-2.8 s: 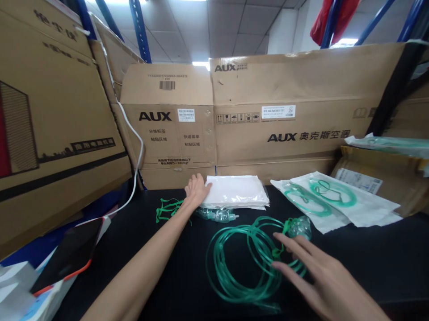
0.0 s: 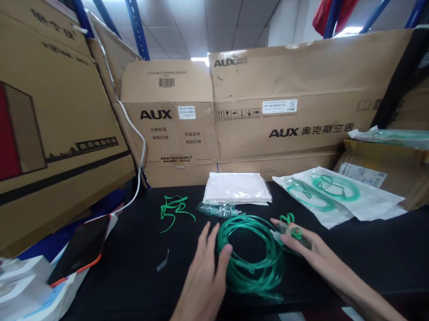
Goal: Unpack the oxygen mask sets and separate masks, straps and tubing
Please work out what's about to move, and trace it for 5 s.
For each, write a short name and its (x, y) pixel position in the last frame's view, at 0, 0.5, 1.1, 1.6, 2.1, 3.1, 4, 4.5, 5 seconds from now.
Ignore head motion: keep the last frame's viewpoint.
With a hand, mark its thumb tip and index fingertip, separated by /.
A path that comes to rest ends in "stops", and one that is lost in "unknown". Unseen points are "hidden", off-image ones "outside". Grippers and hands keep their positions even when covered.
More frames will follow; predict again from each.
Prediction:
clear green oxygen mask: (292, 236) (300, 239) (259, 222) (257, 234) (260, 241) (280, 217) (257, 219) (255, 225) (255, 224)
green elastic strap: (291, 227) (305, 230) (254, 223) (248, 240) (214, 200) (177, 206) (185, 210) stops
left hand: (222, 246)/(218, 224) (247, 267)/(248, 273) (248, 231)/(258, 233) (245, 236)/(255, 238) (219, 212)/(221, 214) (169, 204)/(173, 201) (245, 224)/(248, 224) (247, 223)/(242, 223) (252, 227)/(253, 232)
right hand: (281, 230)/(272, 219) (284, 245)/(279, 233) (261, 226)/(262, 226) (261, 238)/(263, 251) (271, 243)/(269, 252) (288, 217)/(287, 220) (257, 222)/(249, 207) (253, 224)/(245, 213) (253, 223)/(242, 214)

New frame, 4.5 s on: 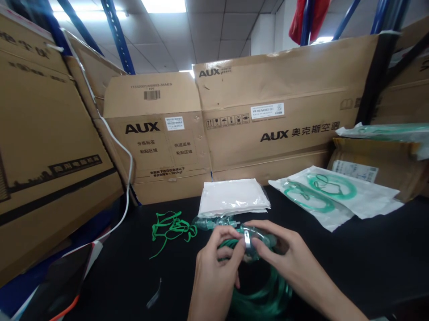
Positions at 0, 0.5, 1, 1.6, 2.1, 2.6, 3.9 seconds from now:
clear green oxygen mask: (255, 242) (255, 241) (256, 239) (255, 220) (248, 223) (234, 220) (225, 222)
metal nose clip: (247, 239) (248, 235) (249, 238) (206, 265) (171, 287) stops
left hand: (246, 240)/(241, 239) (252, 244)/(254, 249) (246, 244)/(251, 248) unknown
right hand: (252, 240)/(243, 228) (252, 239)/(240, 229) (253, 238)/(242, 226) (255, 220)/(253, 212) (250, 230)/(244, 217) (235, 220)/(230, 214) (248, 219)/(246, 219)

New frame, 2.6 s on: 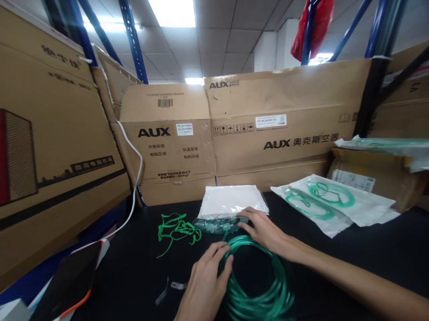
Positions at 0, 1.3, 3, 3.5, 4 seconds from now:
clear green oxygen mask: (238, 224) (228, 226) stops
white and clear pouch: (337, 196) (337, 196) (318, 216) (235, 196) (237, 197)
coiled green tubing: (331, 193) (331, 193) hidden hidden (314, 246)
left hand: (228, 256)/(234, 249) (231, 254)/(235, 245) (252, 196)/(254, 217) (209, 192)/(205, 190) (211, 192)/(206, 188)
right hand: (240, 223)/(234, 217) (252, 222)/(250, 223) unknown

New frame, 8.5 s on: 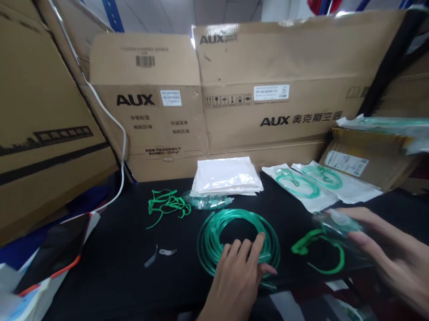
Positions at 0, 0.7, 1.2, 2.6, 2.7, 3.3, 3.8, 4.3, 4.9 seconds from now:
clear green oxygen mask: hidden (257, 214) (274, 193) (292, 186) (291, 187) (245, 224) (241, 217) (243, 217) (239, 222)
green elastic strap: hidden (232, 238) (226, 223) (172, 206) (169, 204) (158, 205) stops
metal nose clip: hidden hidden hidden hidden hidden hidden (240, 211) (240, 210) (237, 221)
left hand: (267, 263)/(263, 235) (240, 221)/(243, 224) (203, 209)/(207, 207) (185, 216)/(180, 202) (180, 214)/(179, 205) (234, 210)/(234, 208) (233, 216)/(228, 218) (236, 222)/(240, 219) (234, 227)/(242, 223)

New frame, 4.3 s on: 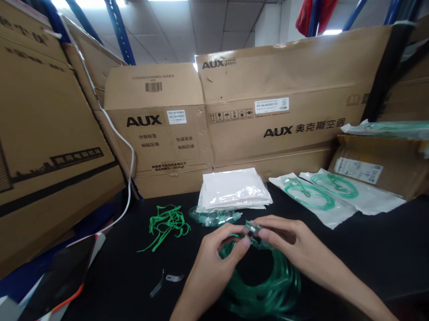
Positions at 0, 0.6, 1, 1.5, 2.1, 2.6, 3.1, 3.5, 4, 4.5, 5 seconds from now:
clear green oxygen mask: (256, 235) (250, 242) (247, 244) (250, 239) (247, 238) (243, 242) (273, 216) (248, 218) (237, 219) (232, 217) (228, 223)
metal nose clip: (252, 227) (249, 240) (250, 243) (252, 234) (253, 230) (254, 236) (193, 271) hidden hidden hidden hidden
left hand: (248, 241)/(253, 237) (247, 247)/(255, 242) (250, 249)/(258, 247) (248, 238)/(250, 241) (253, 238)/(260, 243) (254, 243)/(260, 247) (189, 271)/(193, 276) (181, 268)/(187, 247) (215, 221)/(204, 203) (212, 220)/(205, 205) (193, 243)/(189, 266)
right hand: (256, 230)/(244, 225) (255, 248)/(241, 229) (253, 244)/(239, 237) (254, 234)/(243, 227) (257, 235)/(245, 228) (256, 237)/(247, 225) (273, 213)/(264, 205) (253, 223)/(244, 212) (252, 221)/(242, 213) (247, 218)/(238, 211) (310, 218)/(311, 227)

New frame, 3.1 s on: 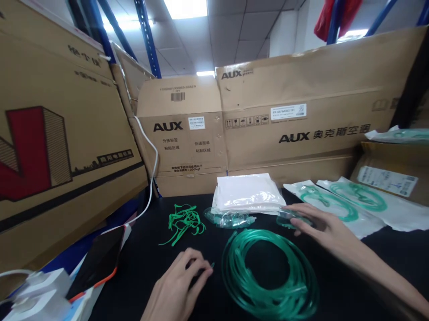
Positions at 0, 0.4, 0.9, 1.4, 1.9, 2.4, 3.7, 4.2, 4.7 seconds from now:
clear green oxygen mask: (292, 219) (265, 221) (254, 220) (249, 219) stops
metal nose clip: (211, 266) hidden hidden hidden hidden (181, 266) stops
white and clear pouch: (328, 205) (328, 205) (328, 205) (328, 205) (328, 205) (328, 205) hidden (262, 199) (253, 191)
oxygen mask with green tubing and strap: (328, 202) (328, 202) (328, 202) (328, 202) (328, 202) (328, 202) hidden hidden (356, 223)
left hand: (207, 265)/(210, 270) (199, 262)/(205, 243) (230, 221)/(219, 204) (227, 220)/(220, 205) (212, 239)/(208, 260) (229, 252)/(237, 260) (219, 214)/(239, 238) (225, 190)/(223, 194) (236, 183)/(230, 175)
right hand: (289, 217)/(280, 210) (267, 228)/(258, 215) (267, 225)/(256, 216) (262, 221)/(252, 214) (329, 226)/(330, 237) (367, 226)/(357, 218) unknown

